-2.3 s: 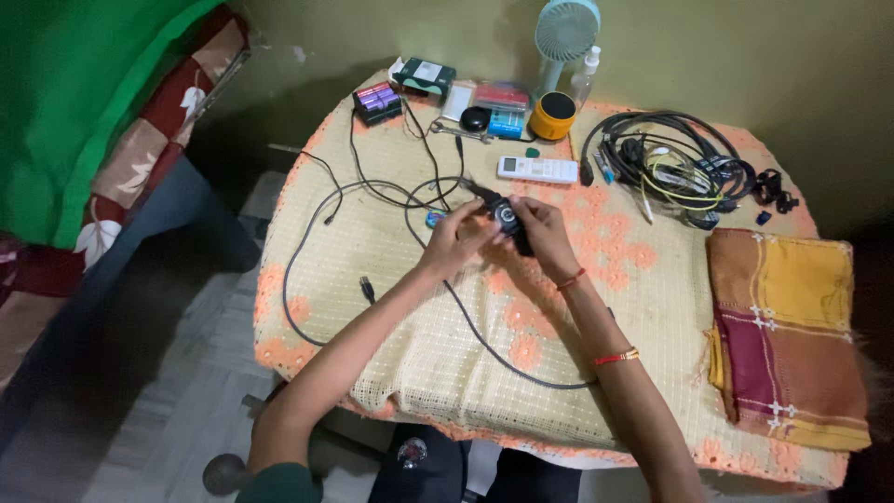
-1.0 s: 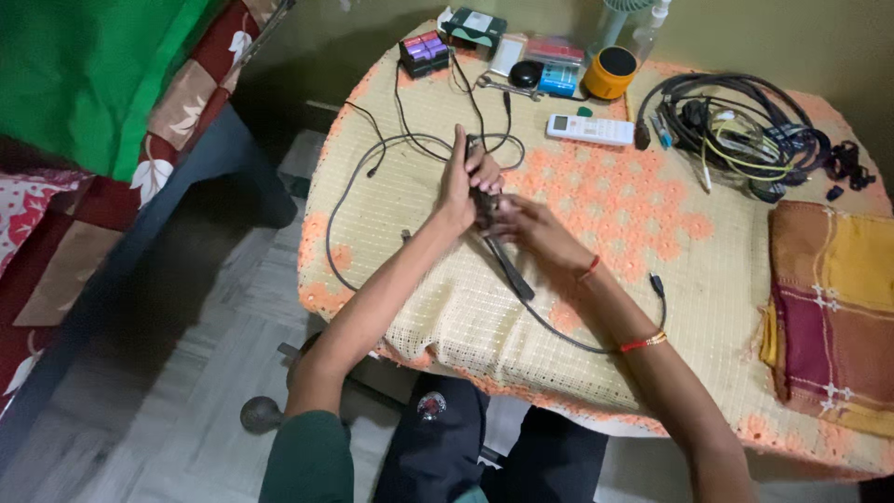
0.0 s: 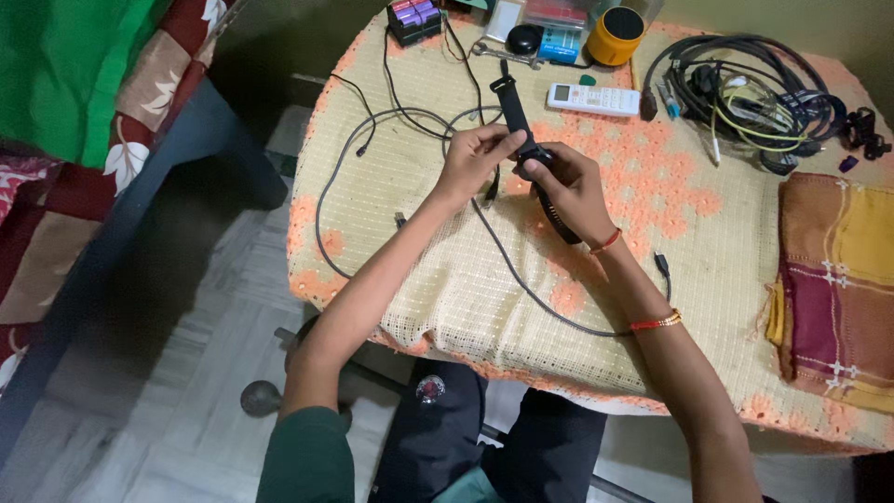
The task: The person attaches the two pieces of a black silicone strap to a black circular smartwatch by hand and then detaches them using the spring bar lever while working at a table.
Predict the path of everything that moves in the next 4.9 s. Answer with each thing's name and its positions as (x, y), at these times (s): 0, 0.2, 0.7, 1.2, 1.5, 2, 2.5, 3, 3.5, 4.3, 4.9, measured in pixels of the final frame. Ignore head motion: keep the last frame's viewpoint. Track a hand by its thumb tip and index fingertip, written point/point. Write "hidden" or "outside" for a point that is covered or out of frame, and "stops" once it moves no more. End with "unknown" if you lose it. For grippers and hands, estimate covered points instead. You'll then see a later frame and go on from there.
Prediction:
black round smartwatch: (532, 159) (531, 161) (549, 156) (555, 158) (554, 162) (540, 160) (544, 157) (541, 156) stops
black silicone strap piece with buckle: (511, 109) (513, 111) (503, 131) (502, 137) (499, 144) (493, 133) (496, 140) (487, 138) (487, 135) (485, 138) (483, 128)
left hand: (520, 142)/(522, 147) (517, 138)/(523, 144) (524, 160)/(526, 128) (520, 166)/(525, 133) (519, 166)/(524, 146) (517, 149)/(520, 138) (522, 156)/(519, 141) (522, 153)/(524, 142) (518, 152)/(519, 142) (518, 155)/(519, 149) (517, 145)/(519, 142)
right hand: (528, 165)/(527, 157) (527, 168)/(524, 159) (549, 160)/(550, 141) (561, 167)/(550, 147) (561, 161)/(547, 153) (545, 153)/(539, 138) (551, 148)/(546, 137) (545, 151)/(546, 137) (543, 150)/(541, 137) stops

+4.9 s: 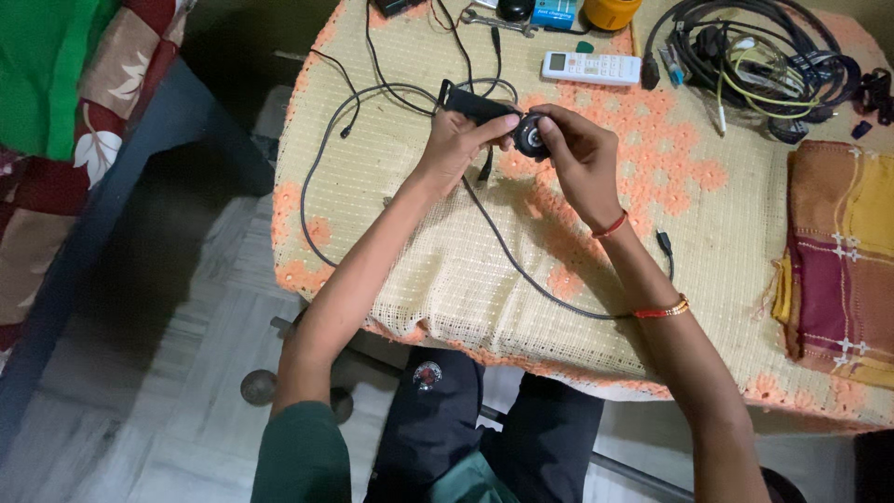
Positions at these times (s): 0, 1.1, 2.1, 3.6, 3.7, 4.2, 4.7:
black round smartwatch: (534, 136) (538, 133) (534, 130) (514, 123) stops
black silicone strap piece with buckle: (476, 106) (468, 99) (483, 104) (499, 183) stops
left hand: (513, 124)/(515, 121) (506, 105)/(512, 99) (504, 111)/(513, 132) (512, 113)/(506, 131) stops
right hand: (544, 123)/(535, 111) (549, 122)/(541, 111) (549, 122)/(540, 110) (528, 147)/(531, 119) stops

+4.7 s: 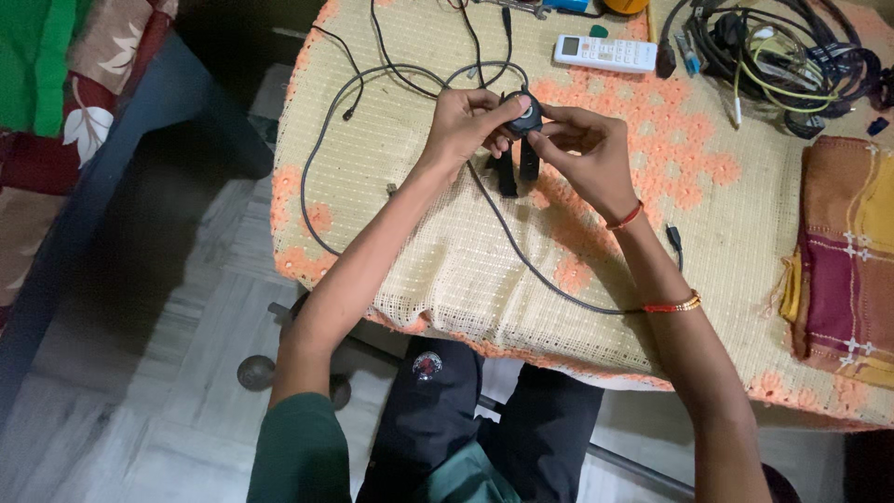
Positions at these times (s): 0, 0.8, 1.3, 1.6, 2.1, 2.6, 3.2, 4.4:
black round smartwatch: (522, 113) (476, 59) (511, 79) (514, 80) (526, 92) (524, 90) (518, 85) (526, 97)
black silicone strap piece with buckle: (506, 175) (506, 175) (504, 168) (569, 118) (579, 108) (565, 107) (562, 99) (583, 119)
left hand: (521, 103)/(514, 120) (478, 58)/(488, 49) (513, 93)/(509, 59) (514, 90)/(513, 60) (527, 97)/(531, 69) (529, 97)/(531, 71) (539, 116)/(523, 63) (530, 100)/(544, 72)
right hand: (535, 138)/(539, 110) (512, 158)/(528, 153) (503, 177)/(514, 155) (567, 113)/(573, 107) (588, 90)/(566, 79) (579, 102)/(570, 91) (577, 100)/(602, 90) (580, 89)/(567, 91)

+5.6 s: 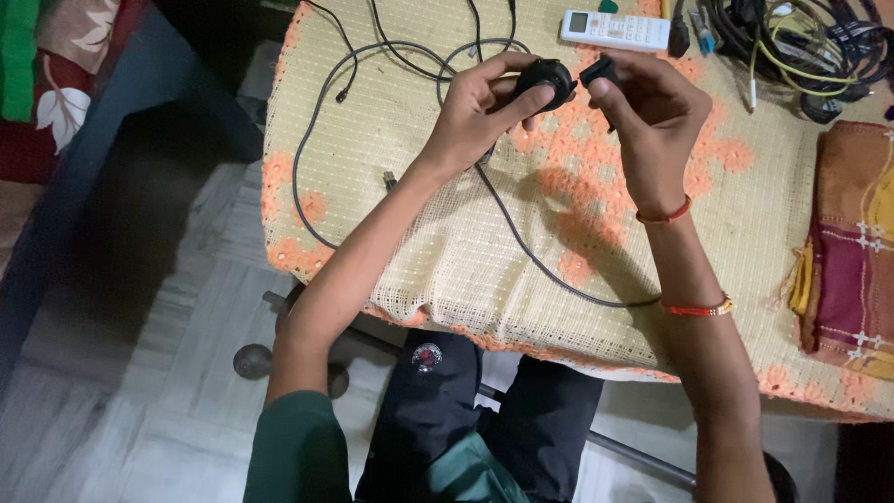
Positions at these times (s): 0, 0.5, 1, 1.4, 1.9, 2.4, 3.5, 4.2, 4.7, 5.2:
black silicone strap piece with buckle: (601, 78) (613, 86) (621, 91) (619, 92) (617, 90) (601, 80) (595, 83) (610, 90) stops
left hand: (544, 105)/(551, 73) (550, 115)/(555, 81) (552, 108)/(555, 73) (553, 108)/(555, 75) (553, 110)/(550, 67) (520, 69)/(553, 69) (539, 92)/(555, 56) stops
right hand: (596, 85)/(606, 57) (601, 87)/(604, 63) (601, 88)/(605, 67) (596, 87)/(603, 73) (598, 88)/(597, 73) (609, 72)/(599, 58) (599, 83)/(596, 61) (591, 95)/(592, 78) stops

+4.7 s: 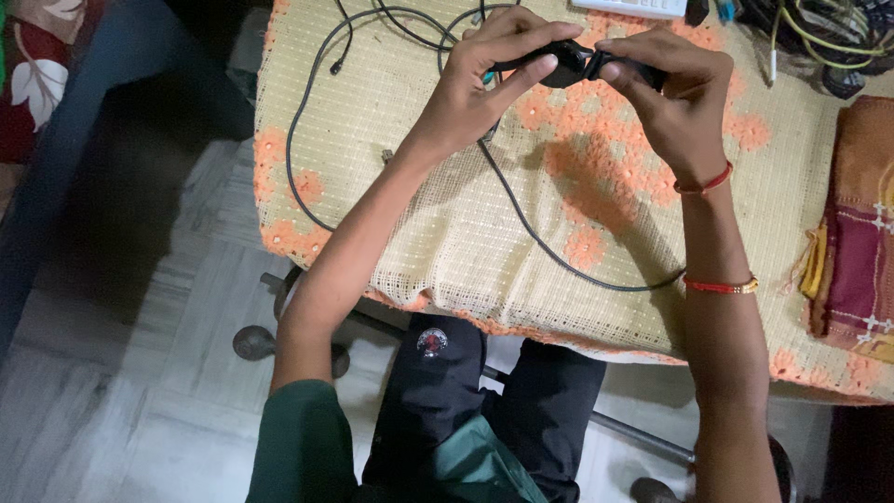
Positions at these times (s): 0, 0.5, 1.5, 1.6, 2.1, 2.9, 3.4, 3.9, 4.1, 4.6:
black silicone strap piece with buckle: (630, 68) (631, 67) (633, 62) (633, 63) (633, 67) (632, 71) (631, 79) (633, 91) (635, 97) (627, 67)
right hand: (604, 75)/(606, 56) (604, 71)/(609, 50) (613, 70)/(629, 50) (608, 69)/(623, 49) (609, 74)/(614, 59) (604, 77)/(610, 63) (603, 81)/(605, 68) (600, 85)/(600, 76) (601, 87)/(599, 74) (633, 66)/(632, 56)

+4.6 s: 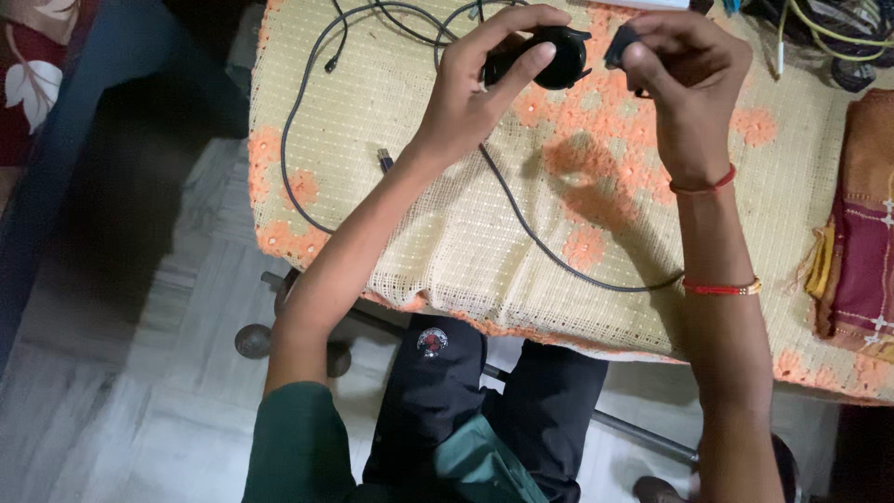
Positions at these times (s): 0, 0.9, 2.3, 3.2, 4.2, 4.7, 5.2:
black round smartwatch: (557, 57) (569, 72) (567, 65) (565, 69) (556, 76) (551, 69) (549, 66)
black silicone strap piece with buckle: (624, 54) (622, 66) (638, 61) (630, 70) (628, 85) stops
left hand: (545, 59)/(559, 28) (558, 71)/(577, 35) (557, 85)/(568, 52) (549, 72)/(567, 41) (549, 69)/(562, 37) (538, 63)/(558, 37) (536, 54)/(555, 33)
right hand: (630, 53)/(629, 43) (628, 48)/(626, 32) (630, 49)/(631, 39) (615, 62)/(616, 48) (600, 78)/(614, 50) (596, 81)/(602, 67) (589, 81)/(597, 61)

